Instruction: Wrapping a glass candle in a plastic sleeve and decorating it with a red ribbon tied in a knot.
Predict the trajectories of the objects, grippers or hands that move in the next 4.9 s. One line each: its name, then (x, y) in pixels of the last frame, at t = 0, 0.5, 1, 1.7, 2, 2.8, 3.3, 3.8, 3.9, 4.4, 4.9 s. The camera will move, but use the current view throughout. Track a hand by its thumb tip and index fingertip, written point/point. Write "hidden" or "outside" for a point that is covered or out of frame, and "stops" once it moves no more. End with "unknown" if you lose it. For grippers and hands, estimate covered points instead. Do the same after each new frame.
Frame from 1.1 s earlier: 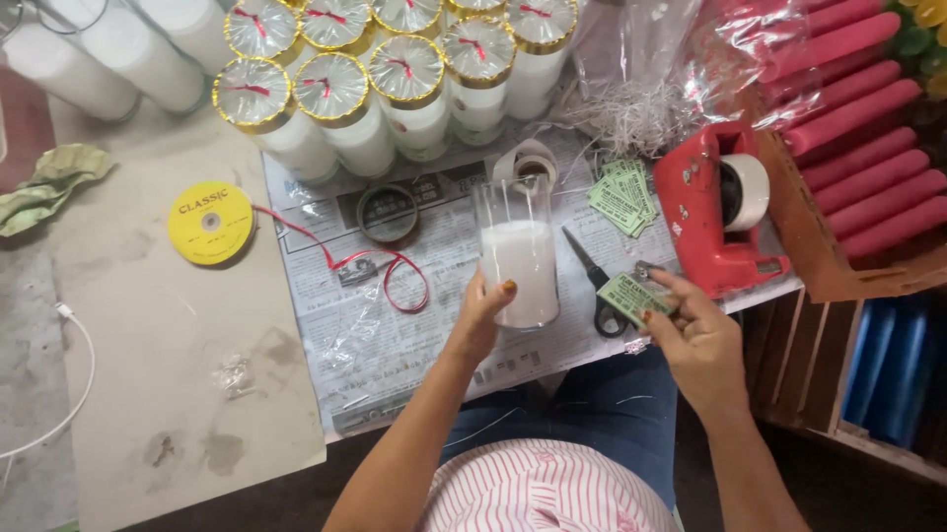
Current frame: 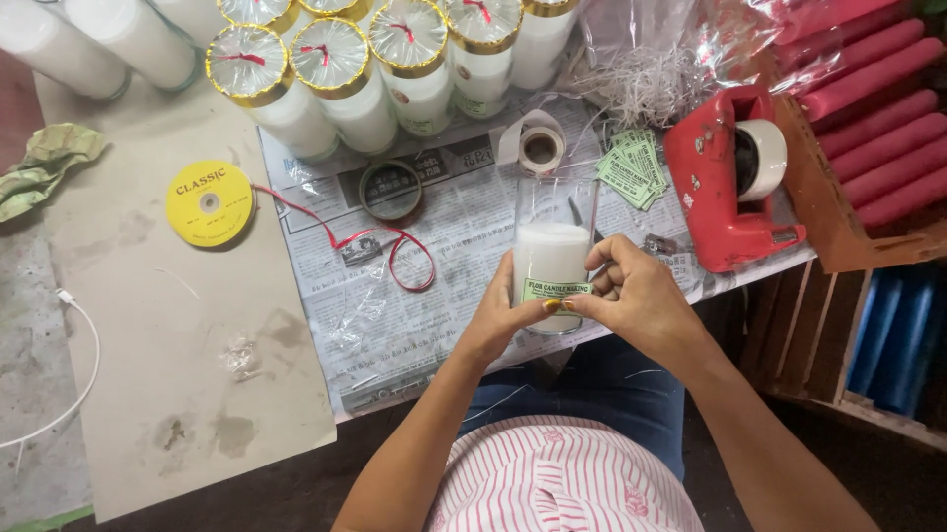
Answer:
white candle in clear glass: (553, 254) (518, 247) (519, 252) (547, 251) (556, 259) (553, 258) (536, 266) (549, 269) (551, 267) (543, 259) (563, 254)
green printed paper label: (556, 296) (523, 295) (523, 300) (554, 298) (563, 307) (563, 301) (574, 307) (583, 311) (584, 308) (580, 295) (627, 274)
piece of clear tape: hidden hidden (797, 230) (656, 322) (593, 303) hidden hidden hidden hidden hidden hidden
piece of clear tape: hidden hidden hidden hidden hidden hidden hidden (766, 220) (772, 210) (772, 263) (636, 321)
left hand: (561, 306)/(541, 248) (533, 301)/(517, 251) (532, 303)/(515, 249) (561, 305)/(536, 252) (575, 312)/(542, 254) (552, 298)/(546, 253) (560, 320)/(535, 256) (566, 332)/(546, 265) (569, 330)/(547, 258) (576, 319)/(552, 249) (616, 316)/(577, 242)
right hand: (569, 304)/(586, 270) (802, 240)/(806, 226) (806, 239)/(801, 234) (665, 308)/(653, 315) (593, 301)/(618, 315) (562, 355)/(598, 258) (627, 332)/(650, 248) (777, 225)/(775, 220) (781, 224)/(781, 218) (779, 259)/(781, 261) (652, 329)/(635, 329)

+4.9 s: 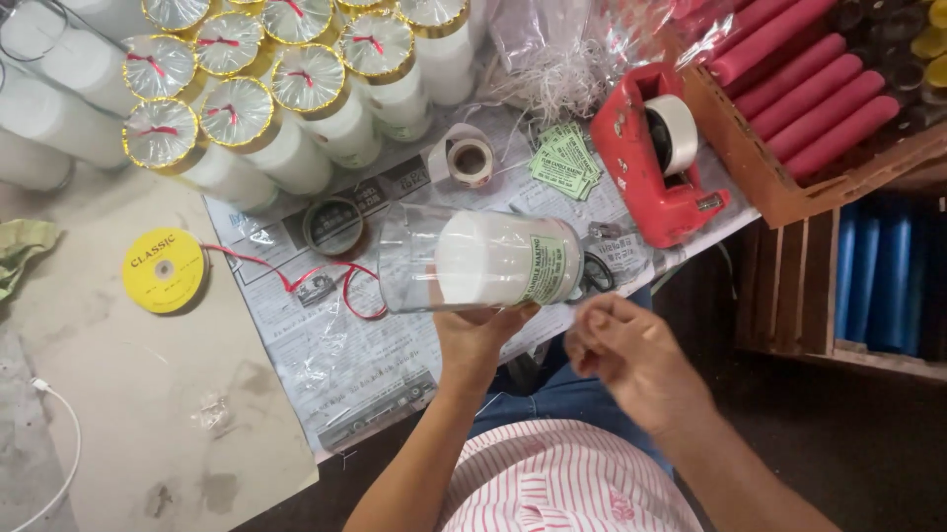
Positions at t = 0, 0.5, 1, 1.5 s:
white candle in clear glass: (481, 260) (477, 277) (474, 279) (458, 274)
green printed paper label: (546, 269) (554, 269) (548, 271) (520, 269)
piece of clear tape: (580, 310) (549, 298) (543, 300) (515, 304)
left hand: (543, 312)/(494, 247) (535, 320)/(454, 256) (536, 327)/(443, 250) (516, 307)/(442, 252)
right hand: (595, 316)/(582, 319) (555, 298)/(557, 318) (547, 297)/(549, 311) (511, 304)/(529, 308)

